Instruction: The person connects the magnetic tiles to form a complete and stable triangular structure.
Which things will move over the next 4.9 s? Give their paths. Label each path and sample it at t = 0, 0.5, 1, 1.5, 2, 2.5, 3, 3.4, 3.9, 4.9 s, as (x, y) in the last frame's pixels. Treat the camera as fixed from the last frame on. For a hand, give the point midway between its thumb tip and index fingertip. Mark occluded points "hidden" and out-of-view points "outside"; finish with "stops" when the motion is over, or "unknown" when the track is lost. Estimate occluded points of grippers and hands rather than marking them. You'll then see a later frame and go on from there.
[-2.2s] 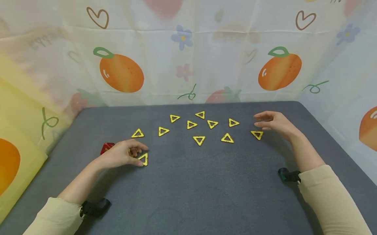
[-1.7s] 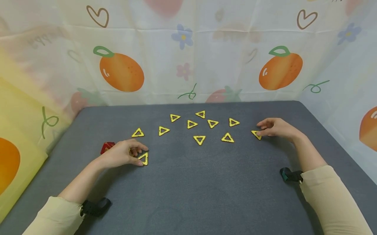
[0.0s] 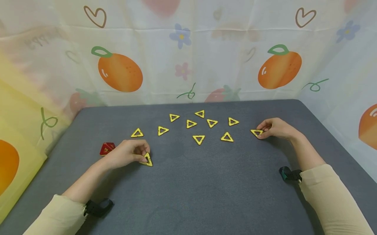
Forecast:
yellow and red triangular magnetic tile: (147, 161) (183, 170) (201, 176) stops
yellow and red triangular magnetic tile: (257, 133) (257, 133) (257, 133) (257, 133) (257, 133) (257, 133) (258, 132) (246, 128) (220, 152) (207, 170)
left hand: (146, 158) (179, 167) (197, 173) (199, 174) (198, 175) stops
right hand: (252, 133) (252, 133) (253, 133) (253, 133) (252, 133) (253, 133) (253, 132) (243, 127) (217, 149) (204, 168)

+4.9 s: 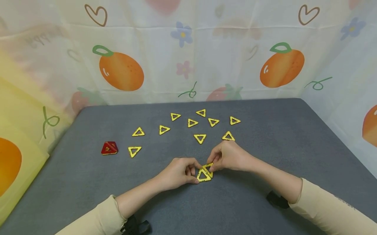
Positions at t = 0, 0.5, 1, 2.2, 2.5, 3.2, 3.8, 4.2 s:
left hand: (197, 175) (197, 176) (195, 176) (167, 152) (145, 143) (131, 152) stops
right hand: (205, 167) (201, 173) stops

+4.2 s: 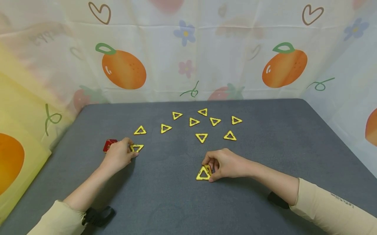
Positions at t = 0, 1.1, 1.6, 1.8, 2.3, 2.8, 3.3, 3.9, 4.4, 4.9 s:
yellow and red triangular magnetic tile: (137, 149) (154, 147) (171, 153) (176, 156) (188, 166) (195, 168) (197, 170) (201, 170) stops
left hand: (133, 150) (151, 145) (167, 151) (172, 154) (185, 163) (192, 165) (195, 169) (200, 171) stops

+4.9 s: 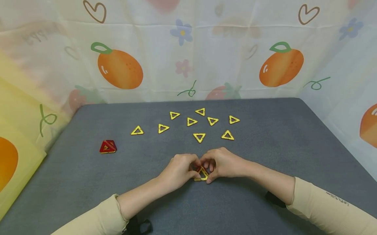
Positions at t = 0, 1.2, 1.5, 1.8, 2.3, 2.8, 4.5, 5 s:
yellow and red triangular magnetic tile: (137, 131) (137, 131) (137, 131) (137, 131) (137, 131) (138, 131) (145, 131) (160, 133)
left hand: (197, 172) (195, 173) (191, 167) (167, 139) (142, 122) (136, 128) (146, 130) (160, 133)

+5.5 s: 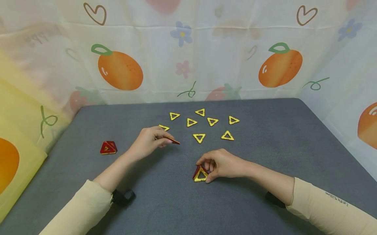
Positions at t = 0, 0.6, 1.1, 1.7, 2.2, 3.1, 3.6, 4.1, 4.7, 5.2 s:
yellow and red triangular magnetic tile: (201, 176) (201, 176) (200, 177) (201, 179) (201, 179) (201, 178) (201, 178) (199, 176) (188, 166) (170, 155)
yellow and red triangular magnetic tile: (204, 171) (204, 171) (204, 173) (205, 173) (205, 173) (203, 172) (203, 172) (202, 170) (190, 161) (172, 149)
yellow and red triangular magnetic tile: (197, 172) (197, 172) (196, 173) hidden hidden (198, 171) (199, 171) (197, 169) (185, 160) (167, 148)
yellow and red triangular magnetic tile: (173, 140) (188, 150) (200, 168) (201, 175) (201, 175) (200, 174) (201, 174) (199, 172) (187, 163) (169, 152)
left hand: (170, 140) (183, 147) (194, 165) (197, 172) (197, 171) (195, 176) (195, 176) (194, 174) (182, 165) (163, 152)

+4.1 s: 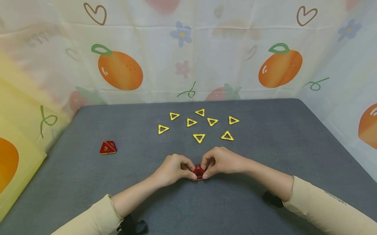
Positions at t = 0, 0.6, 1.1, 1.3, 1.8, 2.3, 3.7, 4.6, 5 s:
yellow and red triangular magnetic tile: (199, 176) (187, 166) (169, 155) (161, 150) (144, 140) (130, 141) (127, 146) hidden hidden
yellow and red triangular magnetic tile: (201, 170) (190, 161) (172, 149) (164, 144) (147, 135) (133, 136) (129, 141) hidden hidden
yellow and red triangular magnetic tile: (197, 169) (185, 160) (167, 148) (158, 144) (142, 134) (127, 136) (124, 141) hidden hidden
yellow and red triangular magnetic tile: (199, 172) (186, 163) (168, 152) (159, 147) (142, 138) (128, 139) (125, 143) stops
left hand: (193, 174) (182, 165) (163, 152) (155, 147) (138, 137) (127, 137) (125, 142) (141, 130) (150, 130)
right hand: (199, 175) (187, 165) (170, 153) (162, 149) (145, 139) (132, 138) (128, 143) (152, 124) (185, 123)

